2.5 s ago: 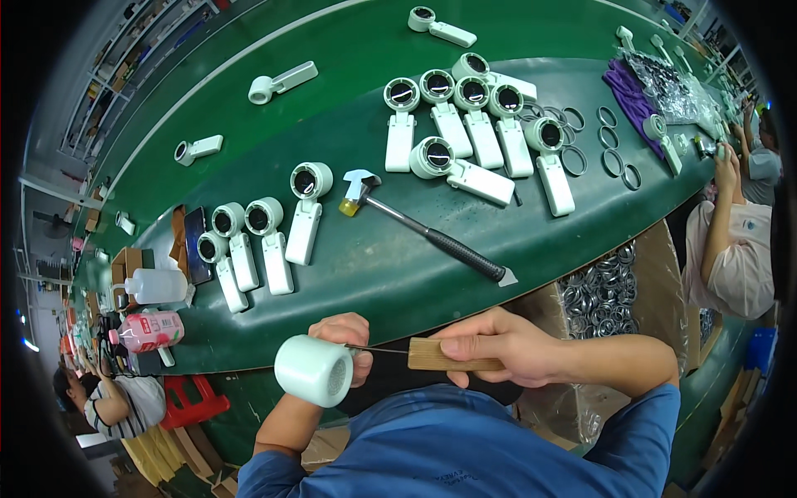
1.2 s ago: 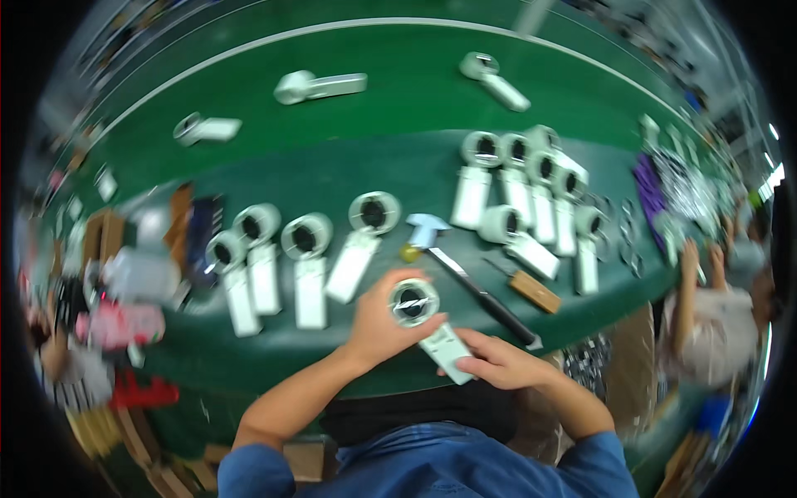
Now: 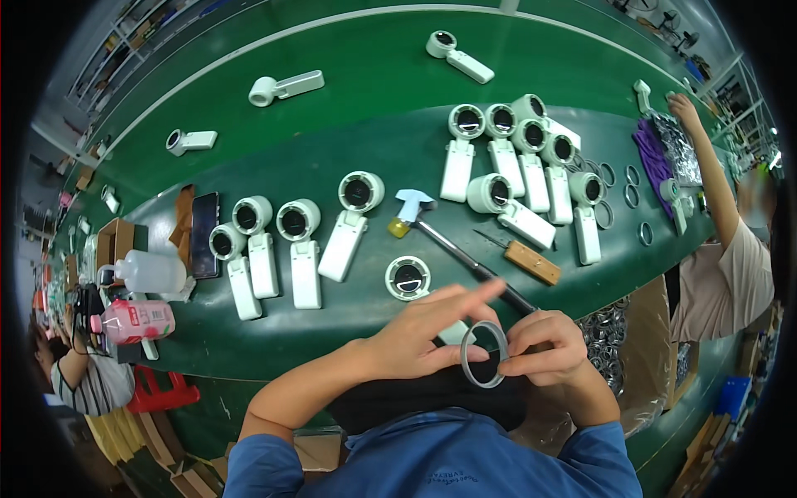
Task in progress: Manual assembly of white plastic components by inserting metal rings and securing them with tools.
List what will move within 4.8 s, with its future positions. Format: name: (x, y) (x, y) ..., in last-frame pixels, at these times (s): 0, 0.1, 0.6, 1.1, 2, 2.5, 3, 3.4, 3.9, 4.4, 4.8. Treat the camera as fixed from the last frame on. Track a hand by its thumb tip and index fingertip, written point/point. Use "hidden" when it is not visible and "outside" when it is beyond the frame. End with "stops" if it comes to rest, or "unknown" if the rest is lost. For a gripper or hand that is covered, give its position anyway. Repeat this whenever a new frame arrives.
white handheld fan: (426, 296) (426, 296) (426, 296) (426, 296) (412, 296) (412, 293) (421, 331) (446, 332) (442, 319) stops
silver metal ring: (484, 355) (469, 361) (401, 317) (415, 288) (403, 285) (402, 277) (411, 281) (417, 284) (424, 288) stops
left hand: (483, 351)/(501, 303) (473, 355)/(488, 317) (407, 306)/(408, 289) (405, 308)/(401, 275) (410, 321)/(388, 244) (408, 315)/(382, 237) (383, 307)/(380, 258) (461, 295)/(468, 275) (447, 296)/(437, 266) (448, 290)/(439, 261) (452, 291)/(442, 263)
right hand: (508, 360)/(503, 369) (492, 365)/(488, 370) (425, 358)/(421, 350) (435, 307)/(435, 287) (430, 297)/(425, 288) (429, 297)/(429, 278) (379, 289)/(385, 266) (399, 284)/(398, 270) (653, 323)/(618, 328) outside outside

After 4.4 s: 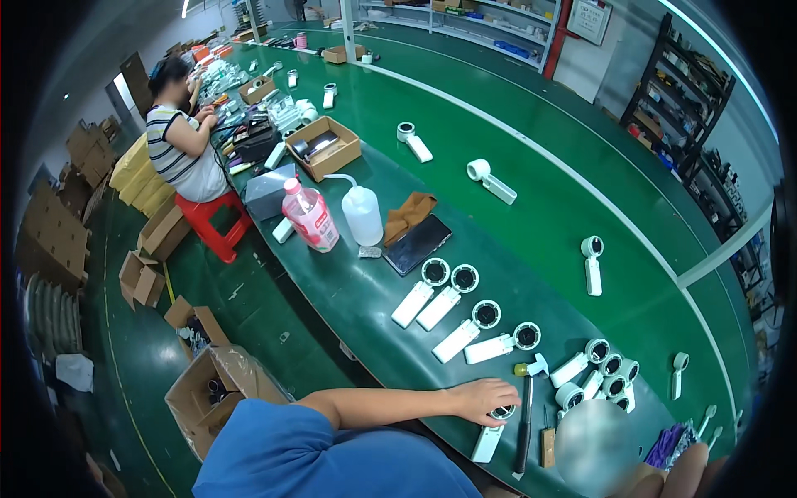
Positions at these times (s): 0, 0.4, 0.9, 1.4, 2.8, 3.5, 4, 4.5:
white handheld fan: (491, 433) (496, 430) (560, 304) (536, 219) stops
white handheld fan: (491, 181) (491, 181) (491, 181) (491, 181) (511, 350) (483, 378) (484, 383) (481, 408)
white handheld fan: (593, 264) (593, 264) (593, 264) (580, 250) (553, 318) stops
wooden-handled awl: (548, 444) (548, 444) (548, 444) (548, 444) (548, 444) (547, 449) (516, 453) (505, 465)
silver metal ring: (502, 410) (506, 405) (527, 311) (535, 207) stops
left hand: (503, 418)/(516, 401) (504, 421)/(517, 403) (555, 304)/(558, 283) (525, 188)/(521, 169) (538, 394)/(548, 349) (501, 413)/(515, 397) (492, 414)/(511, 406) (480, 424)/(492, 422)
right hand: (664, 364)/(658, 365) (693, 329)/(691, 332) (635, 240)/(637, 233) (574, 267)/(588, 263) (503, 405)/(537, 381) (533, 455)/(558, 443) (507, 471)/(528, 444) (495, 470)/(515, 441)

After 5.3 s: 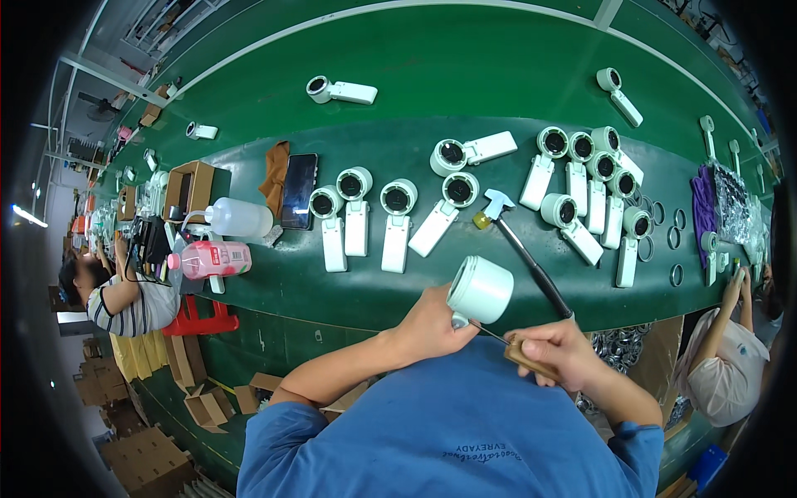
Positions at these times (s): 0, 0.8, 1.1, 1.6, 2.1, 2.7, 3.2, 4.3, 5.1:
white handheld fan: (477, 294) (464, 252) (467, 287) (470, 278) (480, 276) (480, 276) (478, 277) hidden hidden
wooden-handled awl: (523, 355) (579, 268) stops
silver metal ring: (644, 248) (644, 248) (644, 248) (641, 265) (507, 270) (469, 264) (468, 268) hidden hidden
left hand: (476, 321)/(481, 306) (481, 275)/(461, 236) (459, 273)/(452, 230) (462, 265)/(450, 233) (464, 273)/(468, 268) (457, 285)/(446, 252) (464, 289)/(451, 237) (490, 264)/(490, 241) (457, 253)/(464, 233)
right hand: (523, 343)/(523, 313) (476, 309)/(484, 265) (491, 331)/(484, 298) (643, 262)/(646, 256) (530, 288)/(528, 289) (480, 283)/(479, 277) (481, 284)/(481, 276) (447, 280)/(447, 270) (463, 288)/(458, 271)

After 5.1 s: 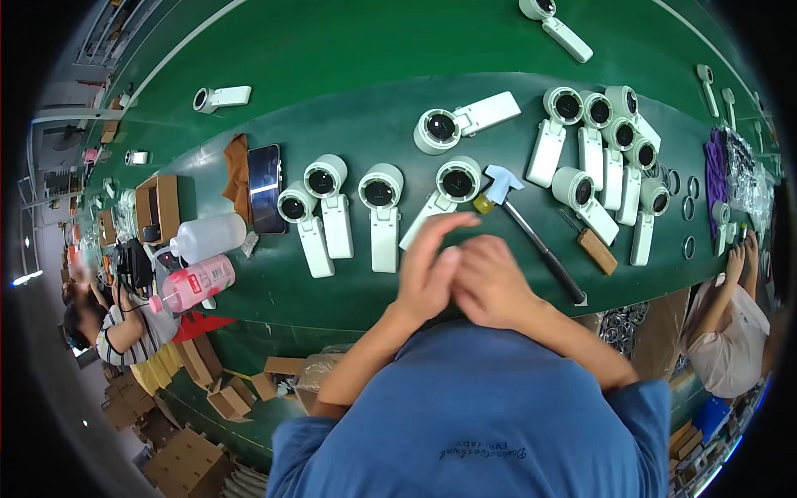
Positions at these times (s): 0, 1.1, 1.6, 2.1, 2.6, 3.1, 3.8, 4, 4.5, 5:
white handheld fan: hidden (531, 306) (494, 276) (436, 55) (386, 45) stops
white handheld fan: (464, 121) (464, 121) (464, 121) (464, 121) (464, 121) (506, 118) (485, 321) (498, 316) (472, 308) (483, 315)
wooden-handled awl: (594, 248) (594, 248) (594, 248) (594, 248) (594, 248) (594, 248) (594, 248) (594, 248) (595, 284) (550, 370)
silver metal ring: hidden hidden (475, 272) (407, 46) (354, 34) stops
right hand: (468, 282)/(462, 263) (463, 266)/(451, 244) (500, 290)/(507, 250) (469, 84)/(466, 44) (495, 115)/(461, 82) (493, 202)/(483, 172) (496, 362)/(476, 349) (531, 310)/(529, 292) (594, 303)/(605, 278) (557, 393)/(564, 361)

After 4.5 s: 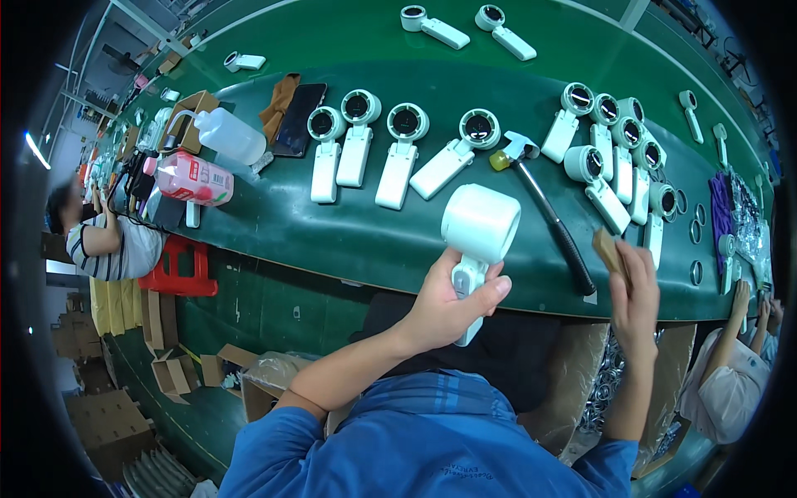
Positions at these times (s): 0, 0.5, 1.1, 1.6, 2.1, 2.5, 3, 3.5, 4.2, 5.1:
white handheld fan: (476, 245) (488, 252) (503, 253) (494, 248) (488, 225) (474, 245) (492, 247) (502, 243) (498, 240) (520, 291)
wooden-handled awl: (609, 251) (569, 324) (571, 329) (551, 314) (593, 246) stops
silver metal ring: hidden hidden hidden hidden hidden hidden (673, 202) (661, 182) (494, 243) hidden
left hand: (503, 282)/(499, 255) (504, 291)/(503, 276) (498, 287)/(505, 248) (489, 279)/(490, 242) (499, 239)/(490, 213) (475, 220)/(465, 184) (494, 231)/(482, 194) (488, 244)/(490, 184) (492, 251)/(501, 191) (457, 239)/(448, 193)
right hand: (609, 276)/(620, 247) (576, 365)/(586, 312) (564, 345)/(573, 305) (562, 334)/(544, 322) (517, 280)/(528, 234) (494, 276)/(479, 261) (682, 204)/(683, 199) (657, 208)/(660, 198) (507, 244)/(508, 227) (457, 188)/(463, 165)

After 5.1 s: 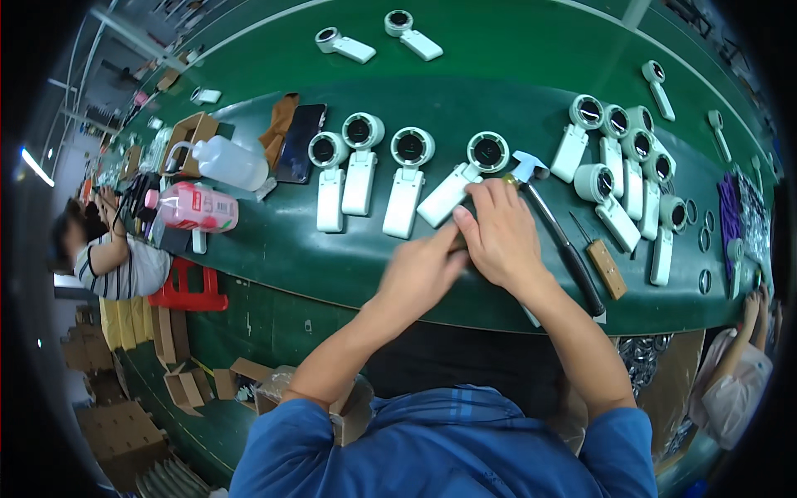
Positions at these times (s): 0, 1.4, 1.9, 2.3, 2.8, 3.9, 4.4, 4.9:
white handheld fan: (530, 314) (537, 271) (537, 271) (541, 213) (458, 23) stops
white handheld fan: (412, 35) (412, 35) (412, 35) (412, 35) (412, 35) (478, 216) (499, 265) (501, 297)
left hand: (467, 262)/(456, 215) (467, 202)/(485, 193) (520, 255)/(528, 231) (538, 173)/(533, 166) (413, 8)/(399, 13) (499, 283)/(504, 183) (522, 338)/(557, 235) (494, 282)/(477, 211)

